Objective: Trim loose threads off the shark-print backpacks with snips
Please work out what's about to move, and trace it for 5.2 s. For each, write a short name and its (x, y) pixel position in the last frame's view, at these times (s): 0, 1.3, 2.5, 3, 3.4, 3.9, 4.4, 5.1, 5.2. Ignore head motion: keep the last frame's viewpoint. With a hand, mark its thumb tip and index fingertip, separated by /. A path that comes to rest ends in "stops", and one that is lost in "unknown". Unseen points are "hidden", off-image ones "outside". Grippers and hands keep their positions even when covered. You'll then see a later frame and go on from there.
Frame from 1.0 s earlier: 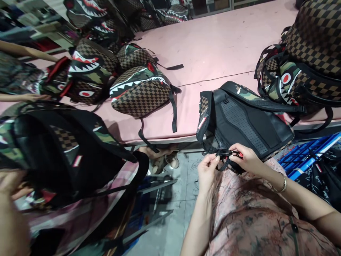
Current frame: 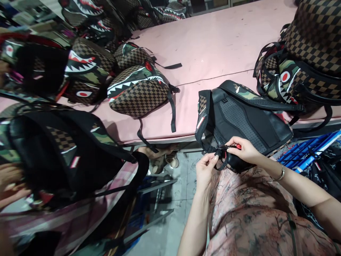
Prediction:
red-handled thread snips: (233, 147) (226, 153) (220, 146) (221, 151) (232, 172) (227, 157) (243, 152) (234, 153) (231, 156)
left hand: (219, 156)/(218, 156) (213, 151)/(209, 161) (204, 160)/(202, 157) (212, 161)/(212, 157) (214, 152)/(213, 151) (217, 159)/(217, 160) (217, 161)/(220, 164) (217, 162)/(215, 155) (219, 163)/(216, 155)
right hand: (228, 149)/(226, 148) (227, 155)/(223, 151) (216, 147)/(214, 144) (219, 152)/(219, 155) (225, 174)/(228, 180) (231, 159)/(225, 154) (237, 153)/(233, 150) (231, 154)/(228, 150) (231, 158)/(226, 156)

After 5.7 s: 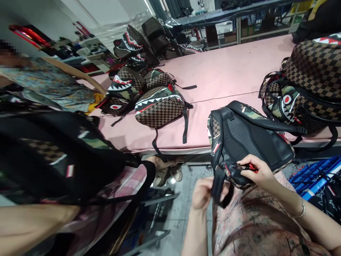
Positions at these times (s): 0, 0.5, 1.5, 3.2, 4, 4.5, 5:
checkered shark-print backpack with black back panel: (248, 141) (245, 142) (237, 139) (241, 140) (242, 139) (241, 139) (234, 142)
red-handled thread snips: (249, 167) (243, 154) (228, 142) (248, 138) (236, 139) (232, 135) (224, 125)
left hand: (206, 183)/(219, 192) (216, 154)/(214, 150) (220, 149)/(217, 143) (220, 143)/(221, 142) (222, 142)/(221, 138) (220, 143)/(220, 139) (209, 148)/(209, 141)
right hand: (240, 170)/(239, 166) (240, 156)/(238, 152) (231, 144)/(226, 141) (239, 120)/(239, 127) (229, 138)/(231, 140) (226, 137)/(228, 137) (219, 130)/(221, 130)

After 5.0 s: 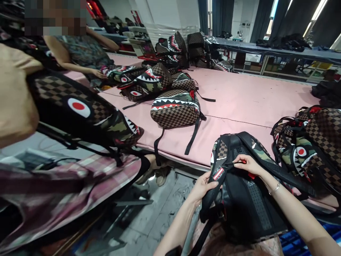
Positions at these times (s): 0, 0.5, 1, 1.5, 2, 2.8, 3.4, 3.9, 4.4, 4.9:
red-handled thread snips: (240, 162) (233, 159) (232, 156) (228, 159) (226, 152) (229, 154) (225, 158) (223, 161) (226, 155) (232, 160)
left hand: (221, 184)/(221, 173) (215, 182)/(218, 172) (215, 180)/(217, 172) (217, 180)/(220, 170) (217, 177)/(219, 168) (213, 177)/(216, 166) (214, 177)/(218, 167) (217, 179)/(220, 167) (216, 179)/(217, 161) (222, 173)/(223, 167)
right hand: (235, 166)/(235, 165) (229, 165)/(228, 163) (228, 162)/(228, 160) (224, 167)/(223, 165) (223, 156)/(222, 153) (229, 157)/(227, 154) (225, 162)/(223, 159) (224, 165)/(220, 163) (227, 157)/(226, 155) unknown

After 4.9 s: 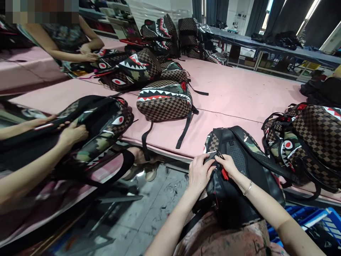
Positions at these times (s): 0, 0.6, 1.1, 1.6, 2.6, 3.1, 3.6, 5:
checkered shark-print backpack with black back panel: (241, 175) (242, 176) (242, 176) (243, 176) (240, 180) (236, 181) (230, 181) (237, 170)
red-handled thread snips: (223, 153) (229, 158) (226, 165) (231, 166) (283, 175) (273, 184) (260, 196) (246, 184)
left hand: (213, 166)/(214, 160) (211, 160)/(212, 163) (215, 162)/(215, 164) (211, 164)/(210, 168) (181, 181)/(175, 172) unknown

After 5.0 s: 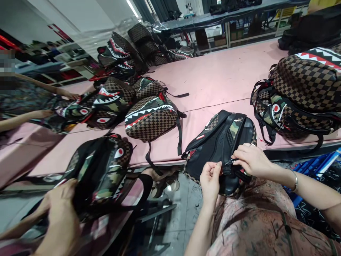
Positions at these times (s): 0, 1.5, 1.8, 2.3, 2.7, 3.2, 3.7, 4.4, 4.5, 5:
red-handled thread snips: (234, 161) (236, 176) (251, 165) (244, 156) (243, 158) (239, 159) (238, 159) (240, 160) (238, 160) (235, 166)
left hand: (219, 164)/(219, 169) (224, 155)/(220, 149) (224, 155)/(222, 152) (228, 156)/(227, 151) (228, 157)/(227, 151) (230, 157)/(229, 151) (229, 156)/(227, 151) (220, 150)/(216, 143) (220, 156)/(217, 149) (226, 164)/(228, 164)
right hand: (234, 160)/(235, 160) (232, 173)/(235, 177) (247, 168)/(244, 160) (245, 157)/(243, 157) (243, 160)/(241, 159) (241, 160)/(240, 159) (241, 160)/(241, 161) (229, 164)/(232, 163) (228, 164)/(231, 163) (228, 169)/(230, 168)

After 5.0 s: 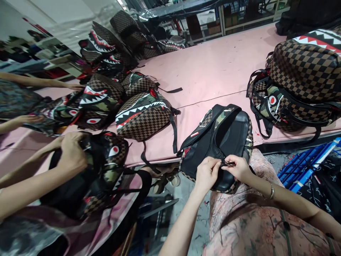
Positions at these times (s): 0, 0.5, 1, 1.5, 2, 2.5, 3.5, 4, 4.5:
red-handled thread snips: (229, 164) (239, 169) (241, 159) (237, 162) (244, 160) (245, 159) (238, 161) (237, 161) (239, 168)
left hand: (220, 163)/(222, 163) (224, 159)/(222, 167) (231, 166)/(229, 164) (233, 167)/(232, 166) (231, 166)/(228, 164) (231, 166)/(229, 164) (225, 158)/(218, 167) (226, 157)/(219, 167) (228, 157)/(223, 167)
right hand: (222, 167)/(225, 166) (229, 167)/(235, 166) (246, 159)/(242, 157) (242, 163)/(239, 162) (244, 162)/(241, 161) (242, 160)/(240, 162) (241, 164)/(238, 159) (241, 164)/(238, 158) (237, 161)/(230, 162)

